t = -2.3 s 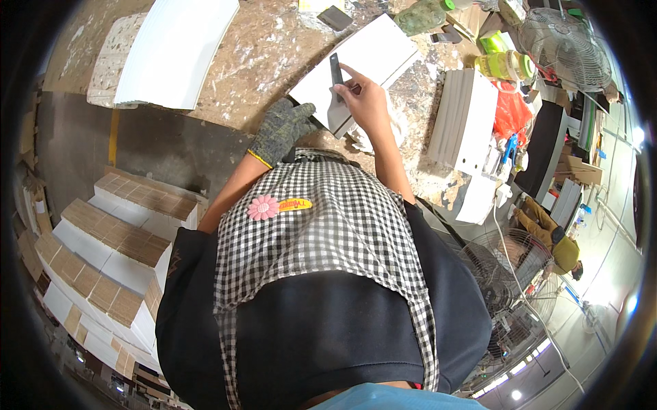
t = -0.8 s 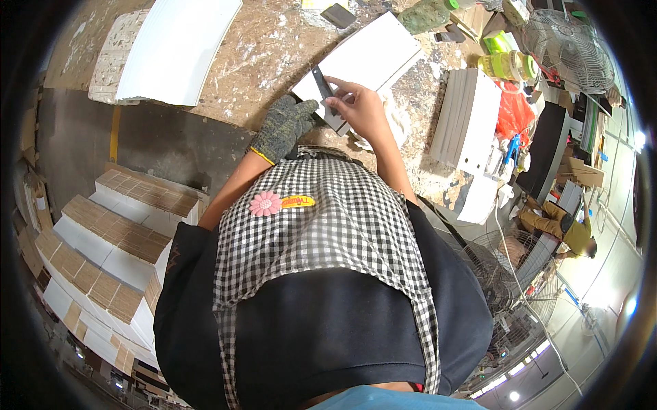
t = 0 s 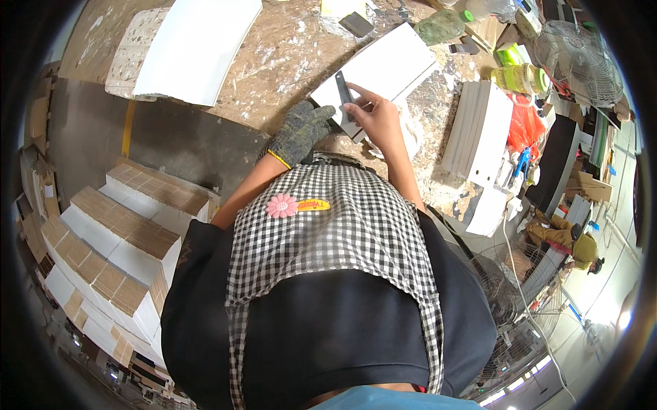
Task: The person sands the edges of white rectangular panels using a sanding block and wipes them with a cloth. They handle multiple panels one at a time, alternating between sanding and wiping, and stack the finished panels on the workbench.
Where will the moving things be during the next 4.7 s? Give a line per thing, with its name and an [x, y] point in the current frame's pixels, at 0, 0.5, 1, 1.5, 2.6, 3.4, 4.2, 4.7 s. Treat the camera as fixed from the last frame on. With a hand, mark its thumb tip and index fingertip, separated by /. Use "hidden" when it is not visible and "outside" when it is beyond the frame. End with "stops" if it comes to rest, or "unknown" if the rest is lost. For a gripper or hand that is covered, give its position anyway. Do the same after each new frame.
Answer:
dark flat scraper blade: [345, 95] [339, 98] [336, 104] [348, 92] [344, 94] [335, 103] [429, 159] [429, 159]
white wiping cloth: [408, 131] [408, 131] [408, 131] [408, 131] [408, 131] [408, 131] [408, 131] [395, 45]
left hand: [325, 127]/[331, 111] [328, 128]/[333, 112] [330, 127]/[333, 116] [327, 129]/[332, 119] [329, 128]/[334, 118] [320, 104]/[328, 96] [321, 110]/[327, 99] [333, 122]/[335, 116]
right hand: [343, 111]/[344, 89] [341, 114]/[342, 92] [341, 116]/[341, 93] [350, 106]/[352, 85] [345, 109]/[346, 88] [340, 115]/[338, 95] [389, 141]/[401, 128] [393, 48]/[398, 35]

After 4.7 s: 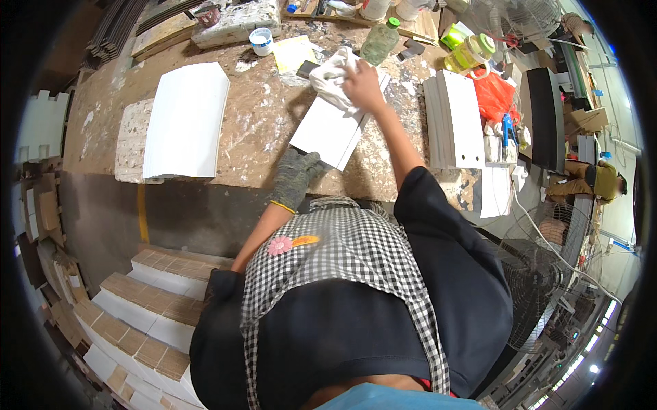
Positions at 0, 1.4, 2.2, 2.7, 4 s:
white wiping cloth: [334, 79] [304, 142] [310, 134] [293, 167] [360, 76]
white rectangular panel: [337, 120] [342, 120] [354, 121] [348, 131] [334, 130]
left hand: [317, 162]/[317, 156] [330, 180]/[328, 174] [304, 159]/[303, 152] [297, 155]/[303, 150] [290, 175]/[286, 163]
right hand: [345, 79]/[345, 66] [313, 145]/[306, 127] [321, 138]/[319, 118] [317, 166]/[303, 156] [380, 56]/[377, 56]

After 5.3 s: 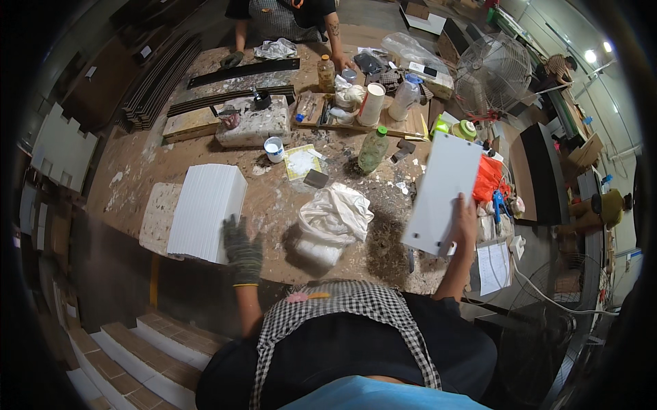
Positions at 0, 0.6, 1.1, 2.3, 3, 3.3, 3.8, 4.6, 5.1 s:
white wiping cloth: [335, 214] [335, 214] [335, 214] [309, 229] [312, 239] [343, 182] [314, 217] [296, 265] [370, 174]
white rectangular panel: [442, 193] [454, 208] [453, 201] [453, 207] stops
white rectangular panel: hidden hidden hidden [236, 201] [336, 219] [332, 230] [335, 224] [331, 221] [327, 224]
left hand: [260, 235]/[246, 220] [240, 242]/[230, 230] [237, 234]/[228, 224] [234, 239]/[224, 230] [304, 252]/[298, 237] [309, 245]/[306, 232] [300, 256]/[298, 251] [298, 259]/[298, 258] [295, 255]/[298, 258]
right hand: [458, 193]/[459, 193] [453, 201]/[470, 194] [438, 205]/[462, 187] [321, 247]/[318, 225] [327, 249]/[320, 230] [342, 195]/[343, 177] [316, 237]/[312, 216] [314, 276]/[303, 266] [371, 182]/[372, 173]

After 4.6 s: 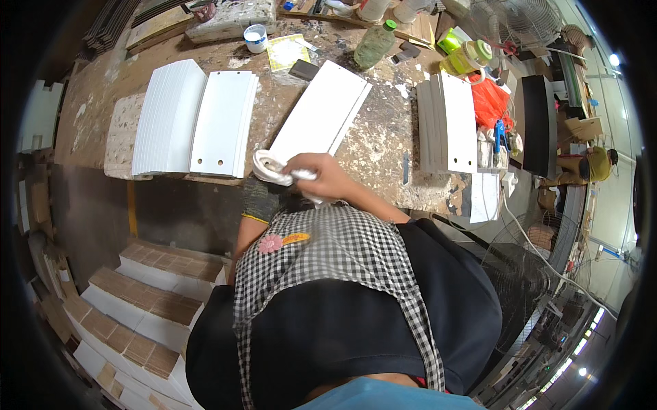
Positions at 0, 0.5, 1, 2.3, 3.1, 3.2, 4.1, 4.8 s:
dark flat scraper blade: [406, 170] [406, 170] [406, 170] [406, 170] [406, 170] [406, 170] [408, 161] [388, 116]
white wiping cloth: [277, 169] [367, 71] [265, 146] [314, 90] [308, 131] [330, 110] [363, 145] [363, 145]
white rectangular panel: [319, 118] [314, 121] [322, 97] [326, 129] [326, 129] [324, 131] [327, 126] [330, 126]
left hand: [279, 162]/[279, 161] [276, 158]/[280, 161] [276, 156]/[267, 138] [290, 183]/[285, 168] [283, 160]/[283, 149] [289, 154]/[286, 142] [289, 174]/[290, 162] [292, 156]/[294, 156]
right hand: [298, 182]/[287, 170] [368, 79]/[370, 70] [279, 138]/[282, 129] [301, 120]/[313, 90] [325, 138]/[318, 124] [329, 122]/[325, 107] [403, 158]/[411, 155] [382, 125]/[390, 115]

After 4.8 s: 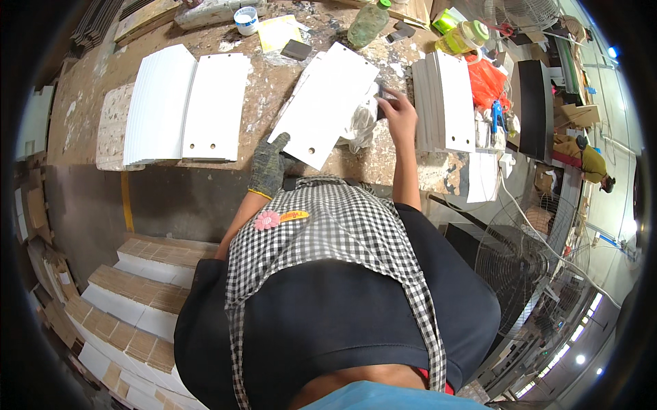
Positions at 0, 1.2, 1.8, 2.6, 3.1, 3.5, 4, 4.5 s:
dark flat scraper blade: [384, 93] [330, 81] [343, 65] [337, 73] [319, 101] [310, 117] stops
left hand: [286, 136]/[288, 137] [288, 157]/[284, 139] [283, 158]/[287, 138] [285, 151]/[284, 136] [289, 163]/[286, 137] [297, 164]/[293, 148] [305, 154]/[301, 145] [309, 156]/[302, 141]
right hand: [377, 103]/[385, 93] [327, 80]/[328, 69] [338, 64]/[341, 53] [333, 75]/[336, 63] [315, 104]/[314, 89] [306, 121]/[306, 105] [303, 125]/[302, 109] [302, 126]/[303, 107]

